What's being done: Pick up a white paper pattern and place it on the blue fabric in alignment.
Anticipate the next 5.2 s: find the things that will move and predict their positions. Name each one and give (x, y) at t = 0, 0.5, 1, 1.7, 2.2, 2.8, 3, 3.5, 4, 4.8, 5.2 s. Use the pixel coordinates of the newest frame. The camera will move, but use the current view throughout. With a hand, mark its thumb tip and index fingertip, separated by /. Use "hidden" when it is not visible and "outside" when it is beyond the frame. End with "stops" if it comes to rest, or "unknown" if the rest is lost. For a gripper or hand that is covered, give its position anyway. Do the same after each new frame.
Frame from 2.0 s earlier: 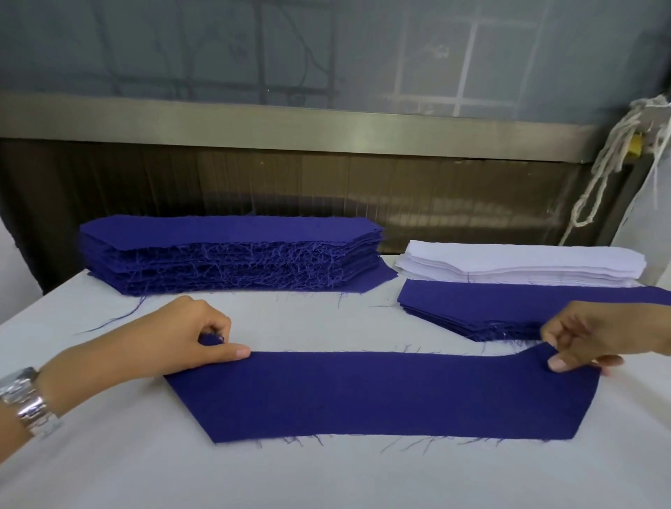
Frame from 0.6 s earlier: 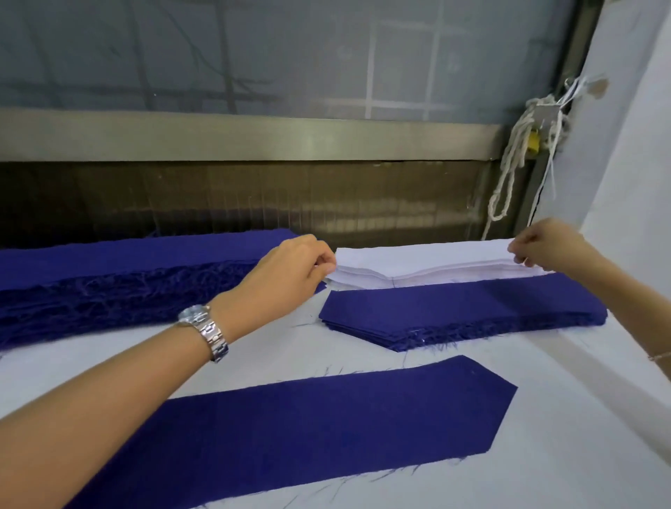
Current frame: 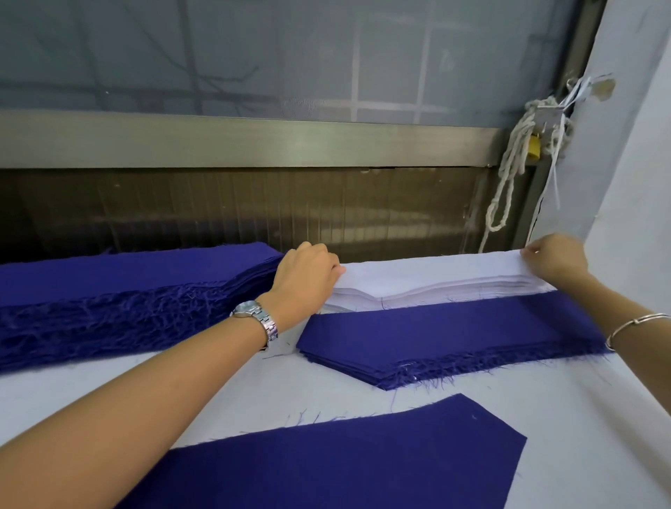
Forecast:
white paper pattern: (435, 272) (435, 272) (436, 270) (443, 265) (430, 243) (339, 320) (289, 391) (264, 481) (271, 482) (269, 478) (266, 474)
left hand: (337, 259)/(325, 276) (349, 264)/(340, 263) (350, 264)/(341, 252) (350, 264)/(346, 256) (319, 224)/(315, 231) (151, 311)/(148, 334) (45, 416)/(51, 432) outside outside outside outside
right hand: (529, 250)/(527, 260) (532, 258)/(535, 267) (530, 251)/(536, 253) (538, 246)/(545, 249) (543, 230)/(545, 230) (508, 296)/(512, 303) (479, 351)/(505, 353) (463, 414)/(467, 417) (460, 420)/(460, 413) (474, 431)/(483, 410) (483, 430)/(497, 415)

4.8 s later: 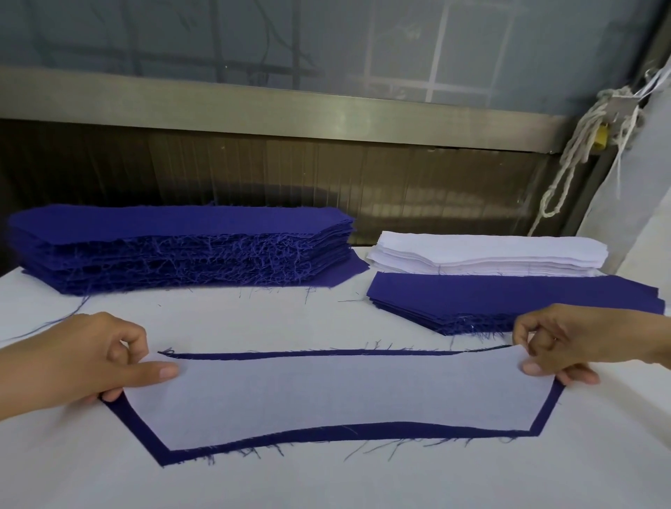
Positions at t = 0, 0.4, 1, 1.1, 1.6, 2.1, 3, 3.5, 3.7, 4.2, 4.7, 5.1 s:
white paper pattern: (491, 249) (491, 249) (491, 249) (491, 249) (497, 241) (493, 241) (495, 240) (489, 209) (461, 222) (382, 299) (347, 385) (346, 390)
left hand: (170, 371)/(138, 372) (161, 347)/(96, 361) (384, 220)/(383, 215) (401, 217)/(399, 216) (401, 234)/(398, 247) (422, 240)/(415, 241) (419, 232)/(409, 226) (391, 191)/(382, 203) (349, 199)/(331, 219) (233, 265)/(235, 279) (180, 360)/(179, 367) (182, 370)/(174, 379)
right hand: (521, 371)/(529, 359) (530, 370)/(542, 363) (553, 244)/(552, 250) (563, 241)/(559, 246) (579, 238)/(570, 242) (586, 241)/(579, 244) (593, 241)/(594, 242) (593, 211)/(594, 214) (581, 220)/(579, 226) (528, 293)/(555, 303) (516, 357)/(526, 365) (511, 363)/(514, 369)

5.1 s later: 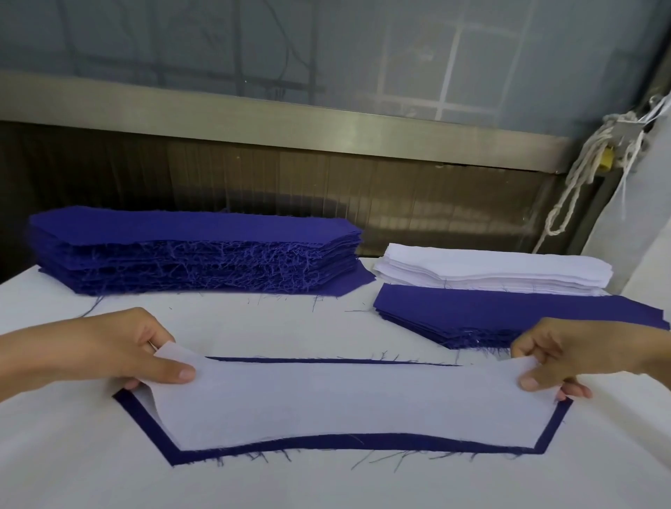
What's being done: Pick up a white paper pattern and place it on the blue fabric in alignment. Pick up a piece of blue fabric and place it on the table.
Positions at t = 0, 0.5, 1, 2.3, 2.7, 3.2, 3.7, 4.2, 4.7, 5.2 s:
blue fabric piece: (199, 227) (199, 227) (199, 227) (215, 227) (215, 228) (221, 222) (227, 214) (281, 222) (361, 371) (364, 402)
left hand: (193, 373)/(182, 382) (189, 378)/(142, 382) (176, 366)/(125, 377) (199, 219)/(196, 210) (198, 220)/(196, 211) (197, 219)/(205, 199) (132, 196)/(131, 185) (135, 180)/(146, 185) (193, 341)/(189, 345) (197, 371)/(138, 381)
right hand: (516, 380)/(519, 385) (524, 388)/(535, 378) (537, 382)/(549, 379) (337, 220)/(337, 213) (341, 216)/(339, 207) (344, 206)/(344, 206) (354, 194)/(351, 190) (442, 208)/(440, 210) (534, 334)/(526, 325) (523, 361)/(514, 358)

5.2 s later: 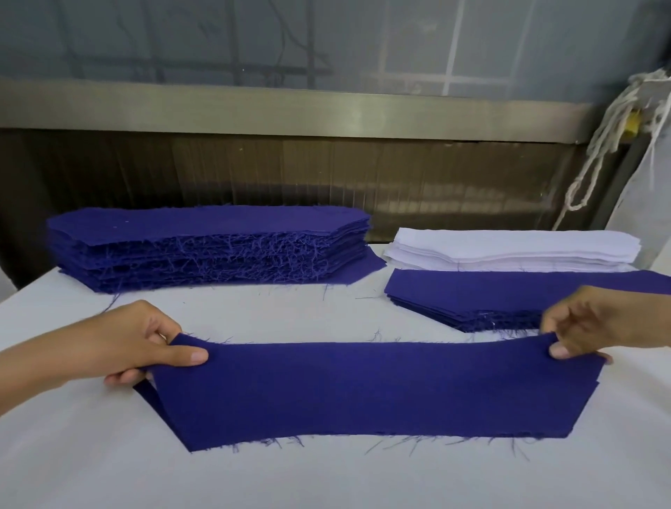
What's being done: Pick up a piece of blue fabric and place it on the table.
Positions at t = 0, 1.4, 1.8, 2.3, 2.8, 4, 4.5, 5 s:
blue fabric piece: (377, 388) (366, 389) (368, 390) (402, 326) (509, 261) (546, 287) (546, 287) (523, 288)
left hand: (210, 362)/(156, 373) (194, 374)/(196, 356) (196, 360)/(202, 365) (216, 325)/(225, 324) (348, 262)/(345, 275) (413, 276)/(395, 290) (409, 280)/(392, 294) unknown
right hand: (543, 342)/(534, 340) (540, 355)/(536, 344) (551, 365)/(528, 354) (585, 295)/(557, 296) (641, 243)/(660, 240) (669, 287)/outside outside unknown

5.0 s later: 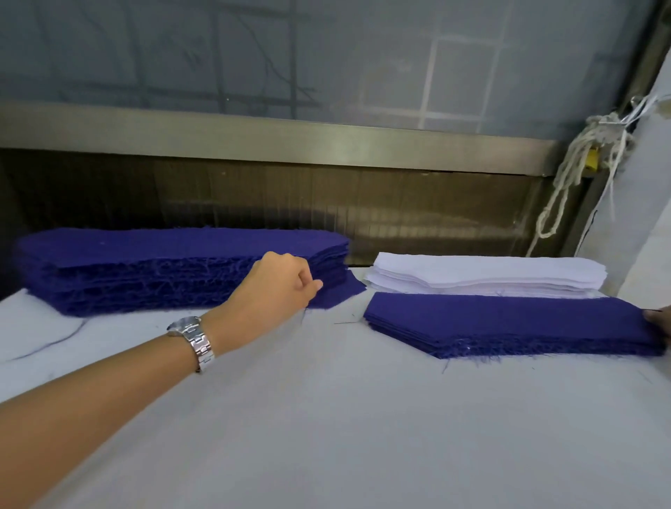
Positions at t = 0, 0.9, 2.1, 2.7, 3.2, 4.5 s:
blue fabric piece: (183, 245) (183, 245) (204, 245) (214, 235) (256, 239) (360, 415)

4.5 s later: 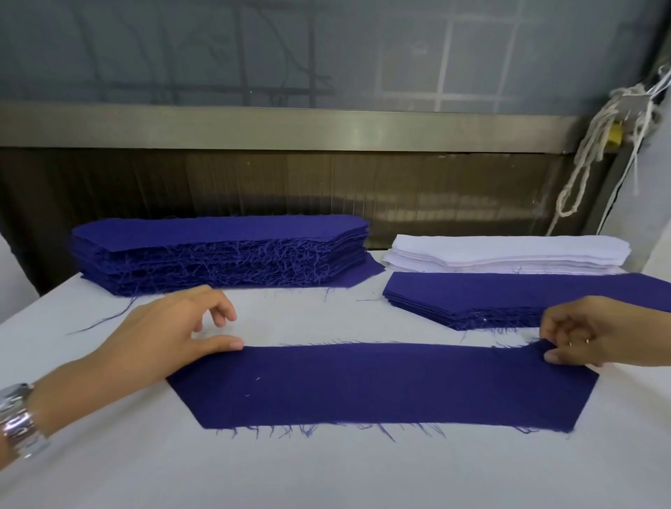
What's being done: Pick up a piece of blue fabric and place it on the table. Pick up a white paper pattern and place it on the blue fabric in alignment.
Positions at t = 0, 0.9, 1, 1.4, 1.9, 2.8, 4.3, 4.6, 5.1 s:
blue fabric piece: (383, 384) (384, 406) stops
white paper pattern: (508, 249) (508, 249) (508, 249) (496, 248) (497, 246) (497, 247) (436, 267) (387, 323) (374, 380)
left hand: (241, 346)/(234, 323) (410, 236)/(411, 232) (413, 233)/(407, 238) (418, 236)/(411, 240) (422, 238)/(413, 228) (418, 240)/(425, 227) (320, 242)/(312, 262) (248, 299)/(246, 324) (221, 346)/(203, 369)
right hand: (544, 364)/(548, 352) (594, 236)/(587, 244) (601, 234)/(593, 238) (609, 238)/(610, 241) (602, 241)/(599, 243) (605, 241)/(596, 240) (577, 258)/(577, 262) (545, 308)/(549, 313) (539, 356)/(546, 363)

